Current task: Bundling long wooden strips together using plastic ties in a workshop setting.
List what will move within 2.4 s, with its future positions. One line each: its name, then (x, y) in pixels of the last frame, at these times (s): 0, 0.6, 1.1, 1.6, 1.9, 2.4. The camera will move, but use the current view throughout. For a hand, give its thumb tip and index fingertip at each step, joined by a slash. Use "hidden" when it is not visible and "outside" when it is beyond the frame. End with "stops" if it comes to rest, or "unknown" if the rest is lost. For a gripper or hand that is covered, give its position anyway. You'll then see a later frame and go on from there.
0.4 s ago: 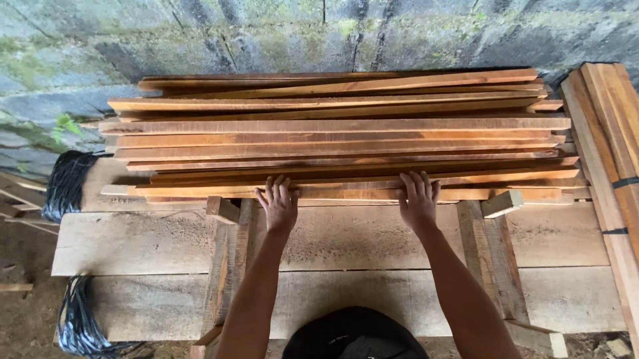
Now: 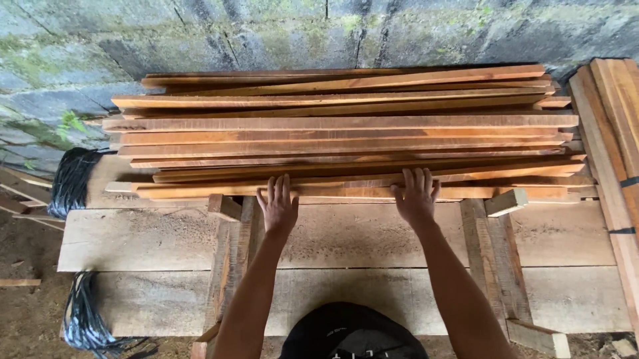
bunch of long wooden strips: (342, 137) (342, 137) (340, 138) (339, 137) (337, 152) (337, 148)
left hand: (297, 198)/(288, 176) (301, 171)/(291, 151) (302, 123)/(292, 108) (298, 127)/(288, 114) (306, 174)/(288, 150) (310, 193)/(290, 165)
right hand: (394, 188)/(405, 169) (400, 168)/(410, 147) (395, 117)/(406, 107) (394, 120)/(408, 113) (389, 167)/(410, 145) (390, 181)/(413, 154)

